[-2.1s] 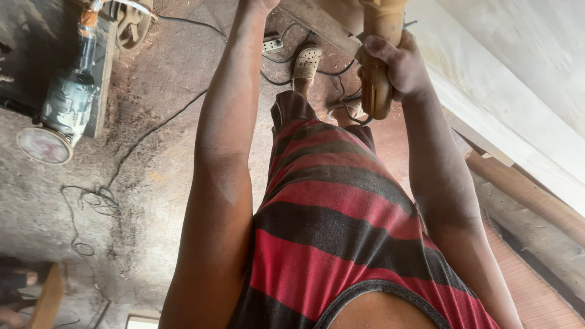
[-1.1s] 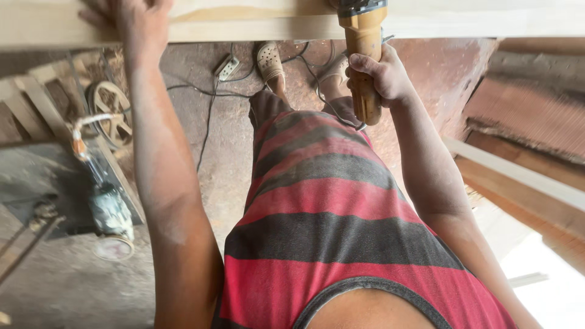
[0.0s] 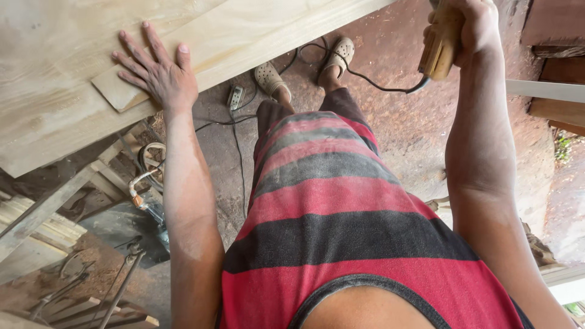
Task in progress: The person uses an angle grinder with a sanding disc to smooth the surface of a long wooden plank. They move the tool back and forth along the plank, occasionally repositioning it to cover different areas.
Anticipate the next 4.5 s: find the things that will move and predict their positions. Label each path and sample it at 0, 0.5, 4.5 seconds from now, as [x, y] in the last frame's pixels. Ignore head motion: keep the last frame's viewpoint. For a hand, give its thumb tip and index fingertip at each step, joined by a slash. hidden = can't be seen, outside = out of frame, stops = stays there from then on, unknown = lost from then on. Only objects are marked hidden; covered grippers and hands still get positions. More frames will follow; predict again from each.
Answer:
yellow angle grinder with sanding disc: [448, 23] [313, 56] [251, 53]
long narrow pale wooden plank: [251, 23] [246, 23] [208, 28]
left hand: [185, 47]/[147, 25] [179, 43]/[141, 24] [160, 58]/[118, 45]
right hand: [444, 2]/[438, 0] [315, 84]/[321, 71] [246, 70]/[249, 60]

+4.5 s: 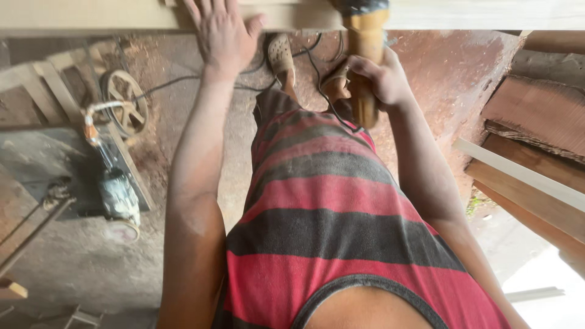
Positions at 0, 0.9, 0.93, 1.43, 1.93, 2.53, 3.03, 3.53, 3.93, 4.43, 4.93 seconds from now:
yellow angle grinder with sanding disc: [366, 46] [449, 45] [445, 43] [451, 58] [470, 119] [472, 81] [509, 131] [495, 176] [498, 170] [481, 179] [476, 178]
long narrow pale wooden plank: [366, 5] [296, 1] [296, 1] [296, 1] outside outside [408, 29] [428, 1] outside outside outside
left hand: [263, 10]/outside [368, 126]/[387, 106] [376, 137]/[399, 118] [329, 66]/[343, 18] [227, 24]/outside [177, 21]/[169, 18] [328, 57]/[358, 2] [243, 17]/outside outside outside outside
right hand: [356, 60]/[356, 51] [435, 50]/[425, 42] [430, 51]/[421, 43] [444, 63]/[429, 61] [485, 111]/[458, 102] [479, 80]/[449, 77] [504, 138]/[486, 117] [502, 177]/[487, 160] [505, 168]/[488, 154] [487, 178]/[471, 167] [482, 175]/[472, 166]

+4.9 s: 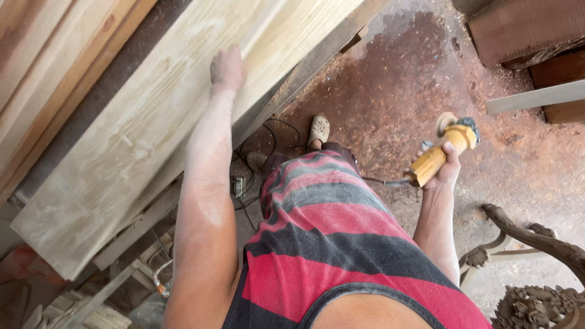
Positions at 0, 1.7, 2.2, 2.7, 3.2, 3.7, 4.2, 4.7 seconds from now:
yellow angle grinder with sanding disc: [448, 148] [442, 148] [405, 171] [430, 168] [465, 128] [363, 77] [339, 65] [331, 83]
long narrow pale wooden plank: [239, 55] hidden hidden [140, 207] [157, 201] [136, 169] [136, 169] [145, 129]
right hand: [446, 144]/[437, 140] [413, 109]/[395, 108] [381, 116]/[369, 113] [391, 127]/[380, 121] [460, 131]/[451, 113] [354, 91]/[348, 80] [331, 80]/[325, 68] [331, 102]/[318, 92]

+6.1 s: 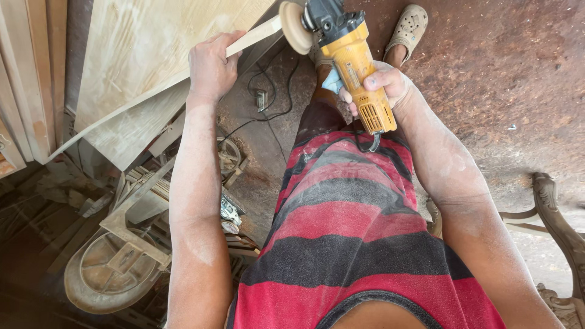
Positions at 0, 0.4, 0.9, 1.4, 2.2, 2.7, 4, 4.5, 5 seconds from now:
yellow angle grinder with sanding disc: [351, 62] [349, 62] [353, 64] [437, 95] [314, 116] [401, 87] [513, 129] [371, 139] [276, 113]
long narrow pale wooden plank: [169, 82] [172, 79] [170, 89] [176, 95] [185, 104] [187, 104] [184, 92] [182, 127] [178, 126]
right hand: [370, 83]/[339, 76] [368, 86]/[339, 78] [372, 91]/[341, 80] [421, 139]/[408, 102] [313, 155]/[320, 127] [381, 120]/[387, 90] [466, 171]/[482, 125] [359, 180]/[361, 137] [288, 150]/[291, 122]

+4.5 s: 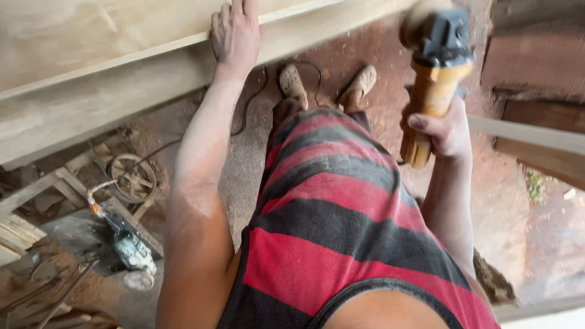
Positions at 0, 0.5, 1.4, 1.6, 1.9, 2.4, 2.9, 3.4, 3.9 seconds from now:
yellow angle grinder with sanding disc: [435, 84] [340, 54] [564, 57] [561, 61] [560, 49] [541, 41] [500, 10] outside outside
long narrow pale wooden plank: [192, 38] [197, 30] [206, 14] [236, 18] [236, 18] [236, 18] [236, 18] [220, 67] [211, 73]
left hand: [257, 19]/outside [263, 17]/outside [266, 14]/outside [340, 23]/outside [473, 128]/[483, 123] [475, 124]/[464, 71] [428, 78]/[417, 41] [334, 73]/[335, 32] [307, 55]/[311, 22]
right hand: [412, 120]/[412, 91] [338, 91]/[343, 71] [533, 75]/[534, 60] [538, 73]/[536, 55] [533, 62]/[524, 46] [507, 53]/[512, 27] [484, 28]/[485, 1] outside outside

